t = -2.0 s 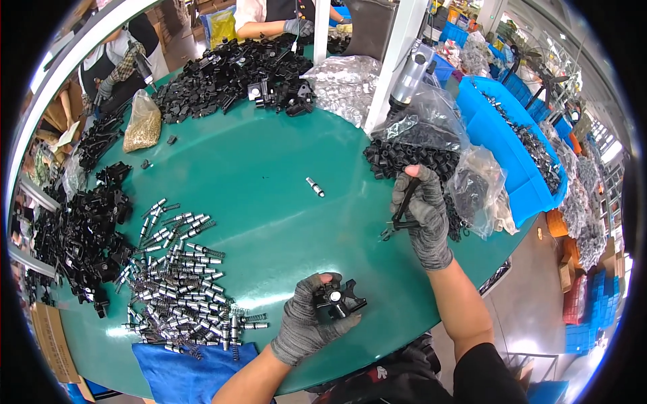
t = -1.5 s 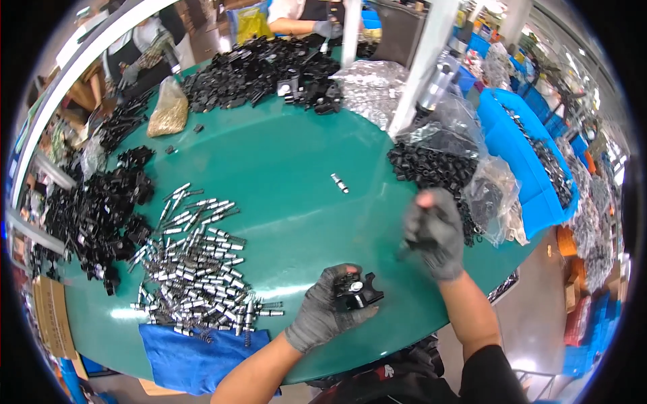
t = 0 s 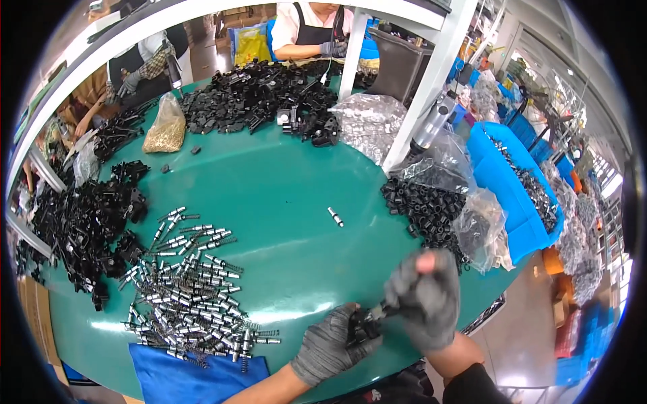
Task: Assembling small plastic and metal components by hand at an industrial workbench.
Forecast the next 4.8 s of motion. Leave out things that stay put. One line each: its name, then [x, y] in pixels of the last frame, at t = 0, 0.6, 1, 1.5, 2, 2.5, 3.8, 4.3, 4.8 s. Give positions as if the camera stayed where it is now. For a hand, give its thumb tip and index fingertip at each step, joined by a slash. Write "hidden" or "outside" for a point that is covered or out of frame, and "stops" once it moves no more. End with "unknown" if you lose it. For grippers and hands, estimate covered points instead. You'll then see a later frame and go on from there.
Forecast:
black-handled pliers: [394, 308] [440, 214] [401, 290] [396, 320] [378, 328] [393, 320] [374, 287] [368, 292] [360, 276]
black brake lever housing: [364, 325] [353, 318] [355, 310] [357, 317] [357, 322] [363, 321] hidden hidden hidden
black brake lever housing: hidden hidden hidden hidden hidden hidden hidden [311, 162] [360, 314]
left hand: [376, 343]/[360, 307] [359, 325]/[346, 293] [366, 329]/[347, 291] [372, 337]/[352, 290] [369, 338]/[354, 302] [370, 337]/[357, 314] [277, 178]/[270, 152] [317, 173]/[301, 149] [363, 323]/[355, 305]
right hand: [410, 283]/[420, 278] [401, 212]/[401, 202] [372, 304]/[376, 290] [485, 343]/[427, 258] [434, 353]/[410, 295] [436, 320]/[425, 272] [387, 243]/[360, 242] [362, 257]/[344, 253] [337, 237]/[330, 239]

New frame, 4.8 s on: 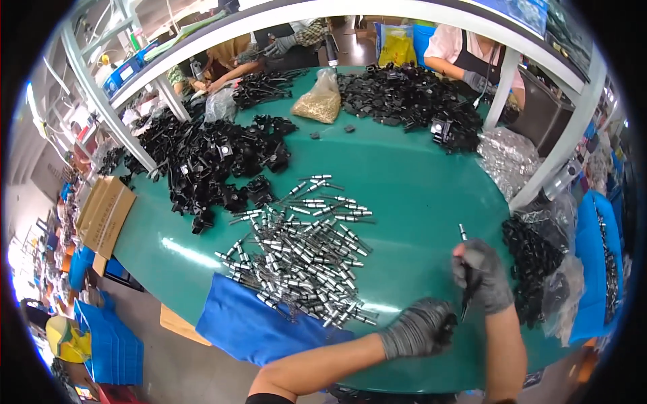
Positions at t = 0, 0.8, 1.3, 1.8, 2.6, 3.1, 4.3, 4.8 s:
black-handled pliers: [468, 293] [491, 294] [479, 321] [500, 312] [527, 297] [523, 299] [517, 285] [507, 330]
black brake lever housing: [446, 328] [452, 322] [441, 319] [439, 313] [444, 331] [443, 329] [438, 328] [448, 330]
silver piston with spring: hidden [487, 245] [468, 313] [447, 311] [438, 326] [441, 325] [437, 324] hidden
left hand: [444, 337]/[446, 319] [459, 320]/[460, 315] [447, 341]/[451, 302] [441, 341]/[445, 292] [434, 350]/[456, 318] [435, 351]/[458, 309] [435, 351]/[447, 309] [451, 353]/[454, 313]
right hand: [465, 252]/[457, 252] [478, 265]/[478, 257] [459, 322]/[461, 309] [465, 326]/[477, 305] [547, 291]/[548, 271] [546, 292]/[544, 271] [518, 285]/[527, 266] [535, 376]/[535, 318]

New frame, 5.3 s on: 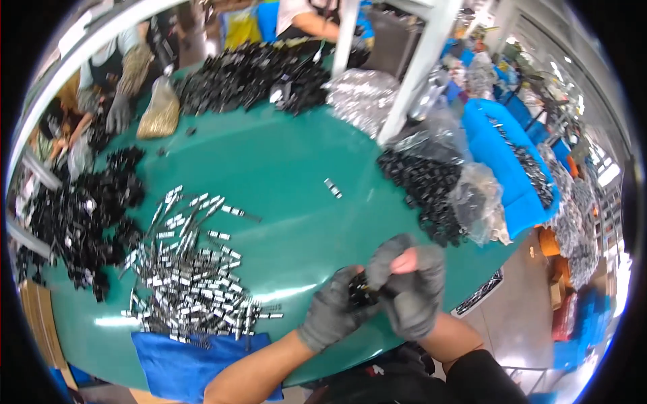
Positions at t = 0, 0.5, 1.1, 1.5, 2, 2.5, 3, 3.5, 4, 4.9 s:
black-handled pliers: [389, 291] [451, 222] [388, 279] [405, 277] [393, 281] [372, 287] [388, 269] [383, 284] [390, 279] [374, 270]
black brake lever housing: [362, 290] [357, 290] [365, 307] [354, 284] [354, 292] [355, 288] [359, 288] [348, 284] [356, 290] [353, 287]
left hand: [377, 308]/[360, 270] [366, 309]/[355, 272] [373, 318]/[378, 278] [367, 306]/[354, 263] [372, 309]/[354, 261] [373, 310]/[351, 256] [367, 306]/[354, 281] [362, 296]/[343, 278] [371, 300]/[353, 280] [370, 305]/[354, 282]
right hand: [403, 304]/[405, 268] [402, 201]/[412, 193] [374, 291]/[375, 275] [381, 278]/[376, 262] [366, 285]/[359, 257] [406, 315]/[387, 253] [422, 266]/[402, 214] [395, 265]/[393, 243] [415, 247]/[405, 227] [356, 254]/[354, 228]

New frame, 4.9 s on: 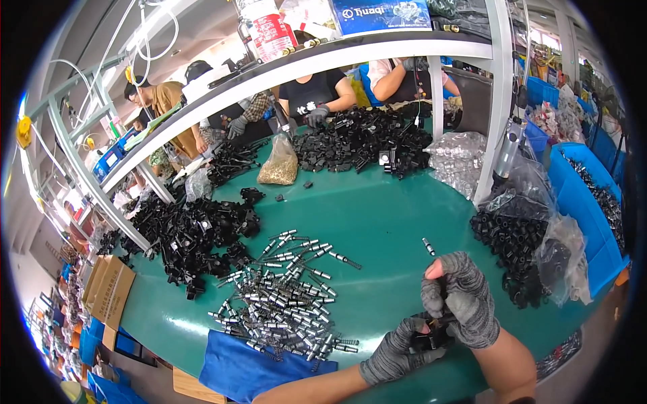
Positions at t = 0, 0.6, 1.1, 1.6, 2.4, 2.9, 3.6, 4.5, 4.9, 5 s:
black-handled pliers: [445, 315] [452, 332] [456, 320] [458, 309] [451, 318] [449, 312] [456, 312] hidden hidden hidden
black brake lever housing: [430, 336] [430, 345] [434, 339] [433, 338] [417, 365] [406, 319] hidden hidden hidden hidden
black brake lever housing: hidden hidden hidden hidden hidden hidden [401, 208] [440, 317] [436, 316] [429, 311]
silver piston with spring: [343, 259] [343, 259] [343, 259] [343, 259] [343, 259] [343, 259] hidden hidden [436, 244] [476, 258]
left hand: [441, 357]/[431, 332] [436, 360]/[432, 343] [437, 362]/[427, 334] [440, 353]/[441, 323] [417, 377]/[424, 363] [400, 329]/[416, 307] [404, 214]/[394, 193] [456, 337]/[448, 321] [448, 330]/[441, 307] [447, 322]/[436, 298]
right hand: [433, 300]/[433, 275] [456, 294]/[461, 286] [487, 290]/[488, 252] [493, 256]/[461, 254] [462, 262]/[444, 266] [454, 264]/[434, 268] [451, 276]/[428, 280] [352, 262]/[357, 249] [429, 255]/[434, 250] [465, 259]/[470, 255]

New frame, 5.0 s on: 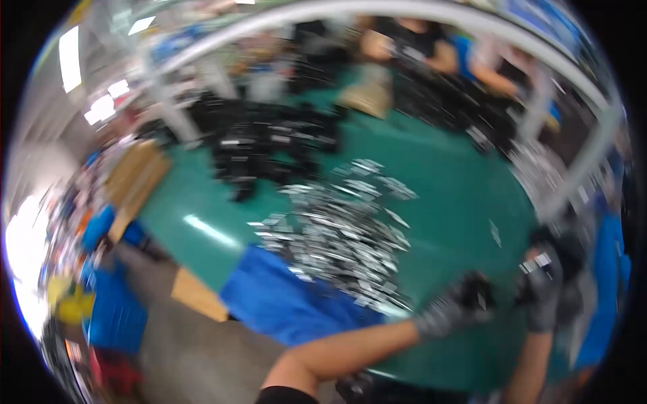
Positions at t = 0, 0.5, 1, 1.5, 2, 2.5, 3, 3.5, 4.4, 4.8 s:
black-handled pliers: hidden [517, 307] [531, 305] [543, 304] [534, 317] [527, 304] [515, 340] [521, 343] [551, 300] [543, 292]
black brake lever housing: [476, 294] [468, 309] [468, 301] [474, 319] [468, 318] [469, 315] [471, 336] stops
silver piston with spring: [537, 263] [499, 297] [453, 293] [457, 304] [460, 315] [463, 309] [469, 335] hidden hidden hidden
small black retaining ring: hidden hidden hidden [528, 304] [514, 316] [511, 311] [505, 339] hidden hidden hidden
left hand: [487, 311]/[486, 284] [475, 333]/[472, 292] [462, 324]/[470, 267] [462, 334]/[488, 306] [463, 343]/[476, 291] [468, 338]/[473, 289] [465, 363]/[478, 317] [476, 359]/[479, 323] [462, 362]/[478, 321] [465, 363]/[480, 322]
right hand: [527, 260]/[529, 258] [495, 301]/[504, 292] [511, 334]/[526, 310] [558, 292]/[563, 279] [555, 311]/[559, 288] [536, 294]/[553, 271] [525, 337]/[533, 322] [502, 331]/[516, 316] [544, 300]/[549, 297] [536, 291]/[541, 291]

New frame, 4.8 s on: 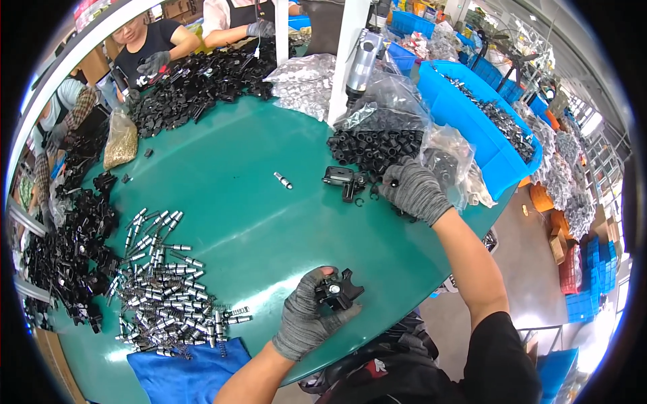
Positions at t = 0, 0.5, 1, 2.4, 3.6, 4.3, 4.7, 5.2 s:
black-handled pliers: [394, 184] [392, 190] [340, 269] [340, 282] [340, 261] [336, 293] [343, 268] [209, 207]
black brake lever housing: [345, 181] [345, 181] [345, 181] [345, 181] hidden [341, 182] [243, 252] [309, 283]
left hand: [357, 313]/[333, 271] [351, 308]/[321, 262] [354, 305]/[314, 255] [350, 304]/[326, 283] [83, 239]/[66, 243] [335, 204]/[334, 174] [250, 248]/[243, 238] [321, 286]/[297, 271]
right hand: [384, 189]/[391, 184] [381, 198]/[384, 186] [351, 281]/[330, 277] [374, 277]/[351, 213] [352, 199]/[324, 199] [296, 271]/[283, 283] [302, 221]/[298, 234] [202, 226]/[208, 218]

